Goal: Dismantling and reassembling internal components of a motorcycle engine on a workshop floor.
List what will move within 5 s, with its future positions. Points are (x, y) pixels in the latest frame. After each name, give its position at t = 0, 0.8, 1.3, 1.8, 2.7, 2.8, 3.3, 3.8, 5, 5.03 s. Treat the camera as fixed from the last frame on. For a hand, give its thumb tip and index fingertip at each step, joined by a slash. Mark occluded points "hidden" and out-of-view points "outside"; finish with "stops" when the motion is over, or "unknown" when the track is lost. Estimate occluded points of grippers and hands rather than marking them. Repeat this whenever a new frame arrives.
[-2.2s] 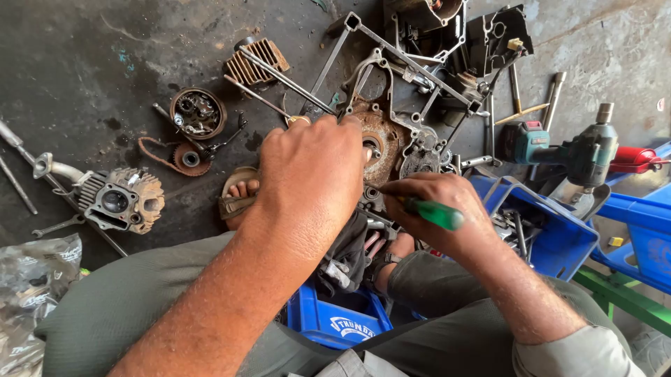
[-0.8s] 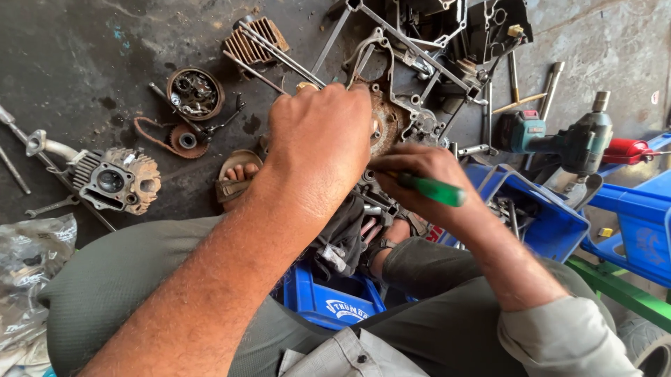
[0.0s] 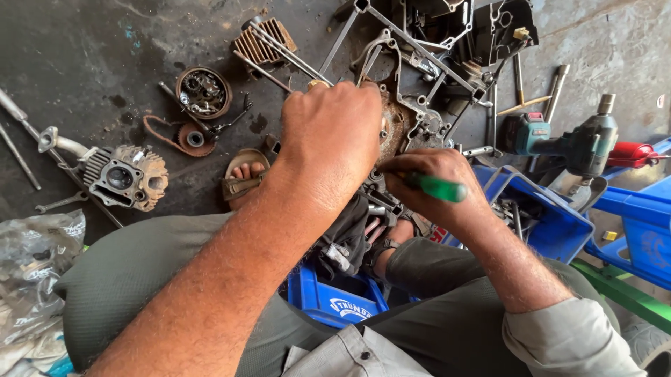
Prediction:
green-handled screwdriver: (421, 182) (419, 182) (419, 177) (471, 154) (454, 148) (450, 151) (441, 159) (435, 168) (447, 156) (449, 153)
right hand: (386, 181)/(384, 168) (387, 179)/(382, 166) (383, 174)/(382, 165) (429, 141)/(431, 132) (422, 132)/(420, 124) (419, 134)/(416, 121) (412, 142)/(408, 130) (409, 154)/(405, 136) (420, 141)/(414, 128) (419, 141)/(415, 127)

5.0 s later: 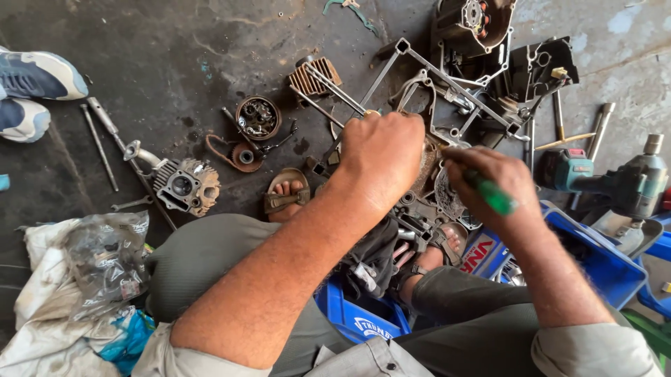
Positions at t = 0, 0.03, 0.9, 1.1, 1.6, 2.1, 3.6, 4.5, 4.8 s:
green-handled screwdriver: (473, 179) (474, 176) (485, 169) (486, 168) (478, 170) (468, 177) (447, 196) (445, 217) (488, 206)
left hand: (404, 151)/(400, 143) (405, 150)/(400, 143) (409, 143)/(407, 140) (408, 147)/(402, 139) (404, 149)/(399, 141) (409, 143)/(402, 140) (364, 194)/(364, 180) (381, 216)/(375, 206) (375, 221)/(373, 214)
right hand: (447, 164)/(443, 154) (447, 164)/(444, 152) (450, 155)/(458, 147) (449, 153)/(455, 144) (443, 156)/(450, 148) (436, 162)/(441, 149) (433, 196)/(428, 177) (418, 201)/(415, 188) (449, 200)/(437, 202)

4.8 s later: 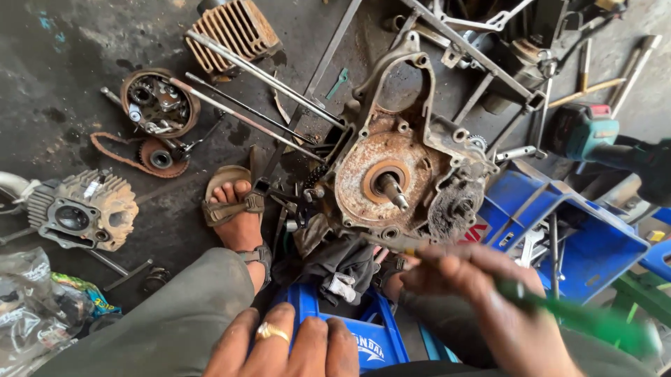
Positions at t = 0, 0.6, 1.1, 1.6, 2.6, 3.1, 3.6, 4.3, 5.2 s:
green-handled screwdriver: (508, 289) (440, 318) (451, 328) (427, 312) (446, 318) (467, 254) (449, 278) (496, 347) (506, 284)
left hand: (334, 330)/(329, 323) (333, 325)/(324, 330) (321, 376)/(325, 358) (322, 353)/(318, 346) (344, 353)/(324, 358) (436, 372)/(461, 317) (463, 329)/(430, 266) (338, 271)/(346, 261) (317, 332)/(322, 254)
right hand: (450, 270)/(432, 261) (401, 292)/(402, 254) (415, 295)/(392, 257) (393, 278)/(392, 258) (399, 262)/(406, 256) (410, 259)/(415, 243) (461, 365)/(515, 302) (431, 353)/(466, 312) (417, 269)/(427, 252)

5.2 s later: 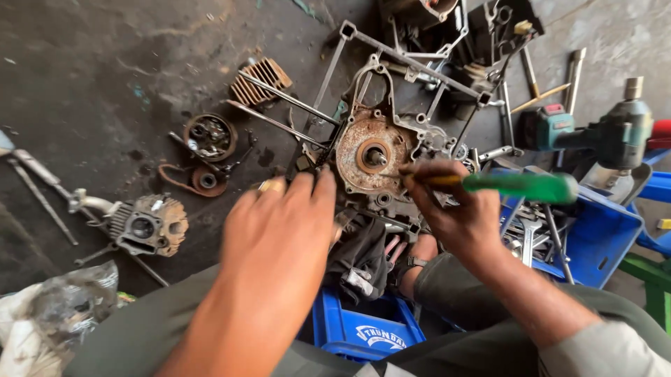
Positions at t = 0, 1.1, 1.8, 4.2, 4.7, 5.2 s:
green-handled screwdriver: (472, 182) (462, 197) (458, 187) (449, 186) (428, 192) (436, 178)
left hand: (331, 232)/(325, 170) (337, 270)/(333, 264) (341, 262)/(328, 264) unknown
right hand: (404, 189)/(409, 173) (402, 197)/(408, 188) (397, 188)/(398, 180) (382, 186)/(391, 173) (371, 188)/(381, 180) (371, 190)/(378, 176)

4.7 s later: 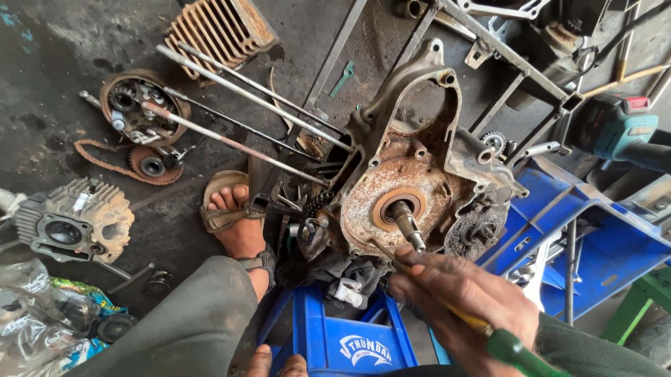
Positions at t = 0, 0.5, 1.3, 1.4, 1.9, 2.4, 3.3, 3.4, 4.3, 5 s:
green-handled screwdriver: (493, 337) (507, 309) (612, 284) (597, 288) (417, 295) hidden hidden hidden hidden hidden
dark grey rag: (344, 278) (344, 278) (344, 278) (344, 278) (344, 278) (346, 289) (350, 314) (361, 336) outside (300, 274)
right hand: (400, 290)/(418, 285) (400, 297)/(413, 276) (491, 256)/(497, 243) (498, 257)/(501, 243) (425, 350)/(429, 333) (356, 268)/(348, 242) (379, 335)/(390, 316) (390, 352)/(394, 333) outside/(378, 321) outside

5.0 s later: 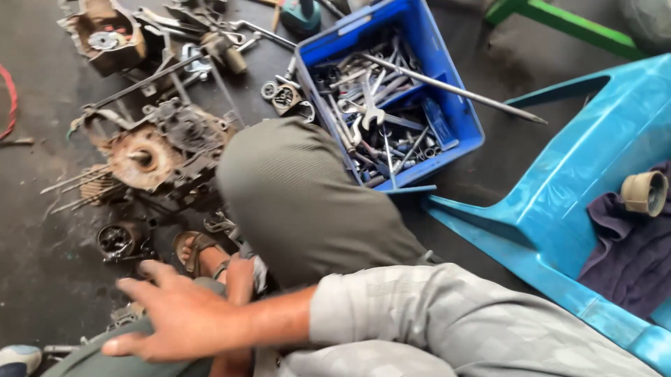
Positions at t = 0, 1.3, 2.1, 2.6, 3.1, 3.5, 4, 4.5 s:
dark grey rag: (252, 264) (261, 242) (293, 242) stops
long steel punch: hidden hidden hidden hidden hidden hidden (57, 208) outside
left hand: (304, 247)/(295, 231) (293, 244)/(285, 239) (270, 214)/(251, 207) (274, 232)/(257, 224) (281, 226)/(265, 221) (218, 203)/(208, 194) outside/(17, 168) outside
right hand: (111, 360)/(123, 284) (438, 154)/(441, 152) (431, 146)/(430, 150) (422, 135)/(421, 138) (442, 123)/(441, 131) (441, 100)/(444, 109) (197, 227)/(203, 225) (279, 231)/(286, 217)

